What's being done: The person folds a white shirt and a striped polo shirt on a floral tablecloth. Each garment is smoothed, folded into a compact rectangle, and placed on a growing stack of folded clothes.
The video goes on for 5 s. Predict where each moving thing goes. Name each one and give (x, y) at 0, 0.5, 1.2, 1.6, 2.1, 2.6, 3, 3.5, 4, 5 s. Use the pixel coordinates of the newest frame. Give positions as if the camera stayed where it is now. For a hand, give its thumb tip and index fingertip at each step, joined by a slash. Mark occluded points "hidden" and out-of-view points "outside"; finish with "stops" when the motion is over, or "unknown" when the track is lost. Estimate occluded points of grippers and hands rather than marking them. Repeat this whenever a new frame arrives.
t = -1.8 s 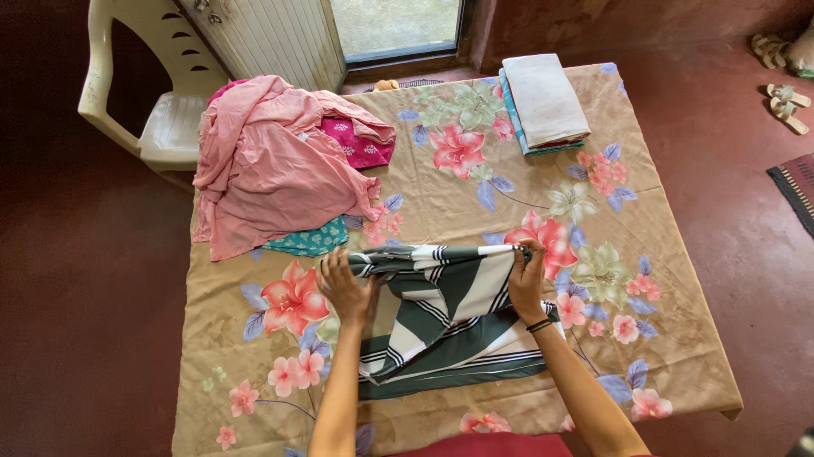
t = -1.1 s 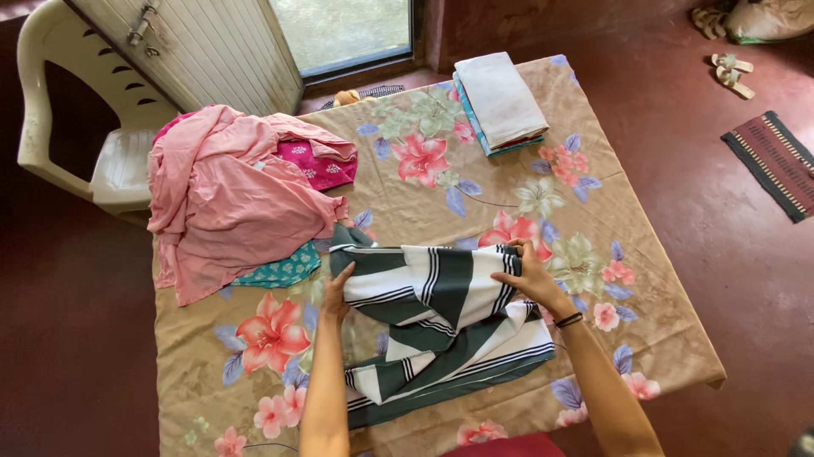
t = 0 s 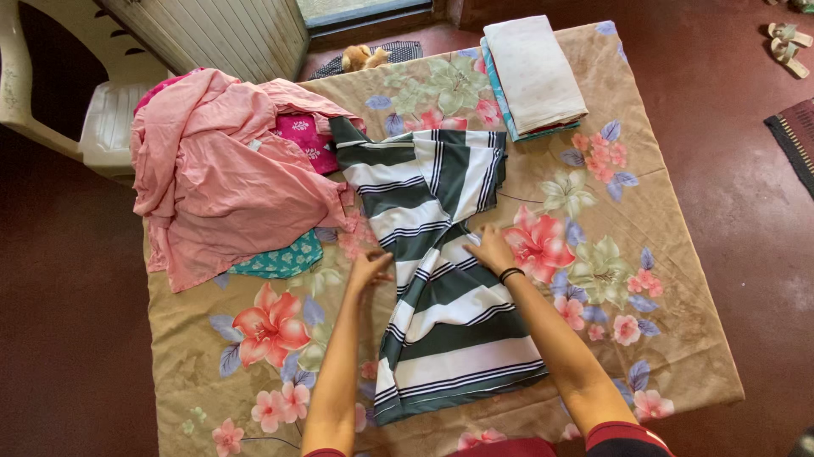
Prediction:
green and white striped polo shirt: (435, 260) (436, 238) (433, 247) (422, 246) (417, 237) (416, 240) (421, 240) (435, 255) (427, 264) (430, 257)
left hand: (391, 252)/(385, 252) (396, 232)/(368, 209) (371, 347)/(363, 333) (384, 324)/(378, 317) (417, 323)/(406, 306) (420, 332)/(391, 315) (413, 336)/(389, 319) (405, 387)/(414, 382) (389, 314)/(385, 304) (488, 362)/(485, 362)
right hand: (464, 245)/(483, 226) (474, 222)/(481, 203) (519, 292)/(529, 288) (447, 319)/(452, 306) (415, 316)/(417, 299) (419, 311)/(412, 299) (431, 303)/(423, 295) (487, 352)/(486, 351) (461, 273)/(461, 266) (469, 230)/(474, 226)

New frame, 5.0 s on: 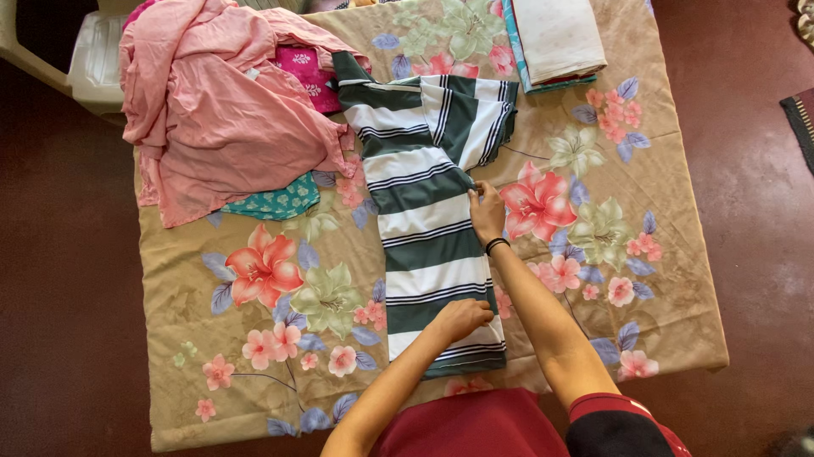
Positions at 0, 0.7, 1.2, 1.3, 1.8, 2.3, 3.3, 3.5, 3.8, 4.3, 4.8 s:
green and white striped polo shirt: (429, 218) (422, 225) (428, 235) (427, 237) (425, 231) (417, 233) (417, 230) (423, 235) (433, 250) (434, 259) (430, 258)
left hand: (485, 323)/(482, 322) (425, 280)/(413, 253) (401, 260)/(381, 250) (389, 261)/(373, 249) (375, 271)/(369, 262) (459, 257)/(455, 226) (374, 235)/(348, 218) (382, 213)/(350, 205) (387, 241)/(374, 214) (396, 189)/(391, 173) (399, 169)/(392, 157)
right hand: (470, 191)/(475, 188) (432, 271)/(442, 242) (467, 252)/(476, 238) (473, 251)/(477, 238) (479, 238)/(484, 236) (476, 169)/(480, 173) (456, 205)/(475, 186) (453, 200)/(471, 188) (472, 224)/(484, 209) (497, 185)/(512, 183) (489, 170)/(507, 162)

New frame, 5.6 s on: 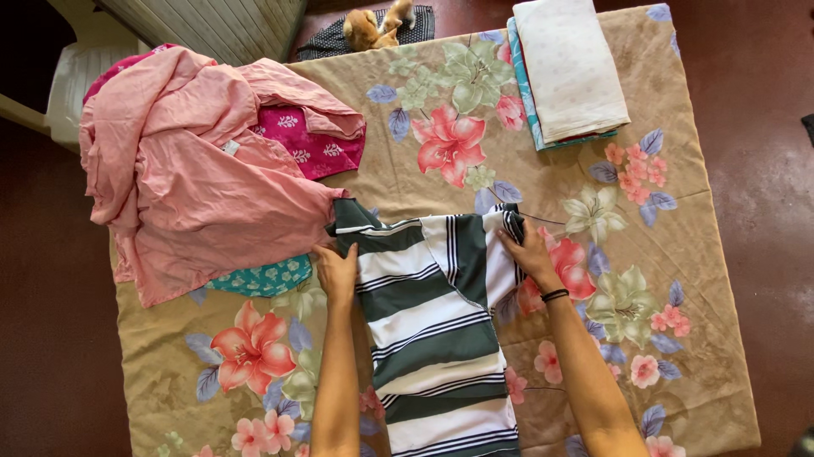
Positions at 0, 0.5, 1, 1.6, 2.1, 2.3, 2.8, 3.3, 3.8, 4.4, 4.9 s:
green and white striped polo shirt: (432, 330) (428, 299) (424, 276) (427, 284) (425, 279) (423, 282) (428, 290) (432, 293) (431, 290) (439, 328) (442, 338)
left hand: (356, 239)/(328, 239) (344, 194)/(348, 194) (355, 174)/(336, 157) (355, 190)/(351, 184) (356, 169)/(348, 160) (392, 199)/(378, 171) (411, 238)/(390, 211) (409, 254)/(395, 225) (422, 268)/(416, 242) (399, 247)/(397, 237) (383, 239)/(383, 241)
right hand: (499, 234)/(510, 222) (524, 198)/(532, 195) (499, 164)/(507, 155) (413, 236)/(414, 213) (417, 195)/(422, 170) (393, 231)/(394, 201) (400, 217)/(395, 188) (407, 234)/(406, 205) (396, 155)/(417, 137) (430, 263)/(421, 234) (446, 306)/(436, 301)

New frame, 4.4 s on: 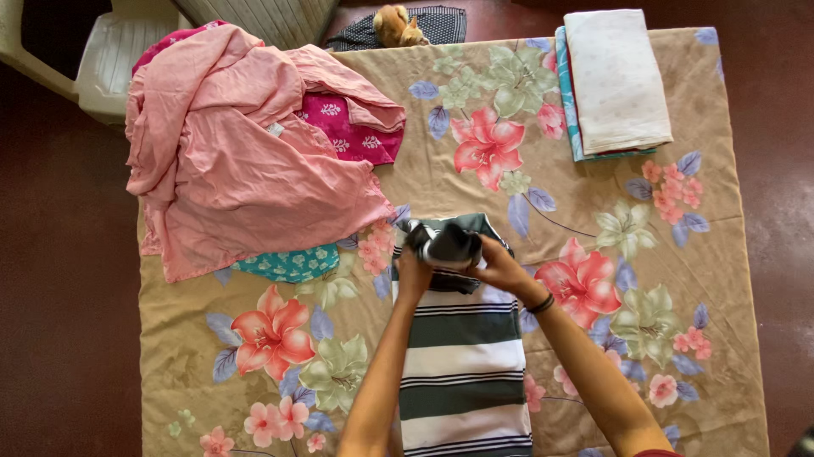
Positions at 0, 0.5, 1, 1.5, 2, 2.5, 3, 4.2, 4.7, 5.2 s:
green and white striped polo shirt: (460, 336) (461, 346) (458, 348) (461, 345) (461, 343) (460, 342) (461, 352) (468, 370) (464, 367) (462, 365)
left hand: (421, 251)/(420, 241) (407, 243)/(406, 244) (397, 234)/(390, 228) (438, 293)/(419, 266) (448, 297)/(417, 271) (449, 300)/(418, 275) (447, 306)/(420, 280) (397, 277)/(416, 281) (416, 297)/(411, 286) (411, 311)/(405, 288)
right hand: (458, 271)/(451, 241) (469, 314)/(460, 308) (440, 306)/(457, 283) (410, 275)/(404, 249) (406, 267)/(398, 240) (400, 258)/(393, 230) (458, 239)/(468, 209) (459, 343)/(451, 336) (461, 360)/(456, 342) (511, 270)/(517, 273)

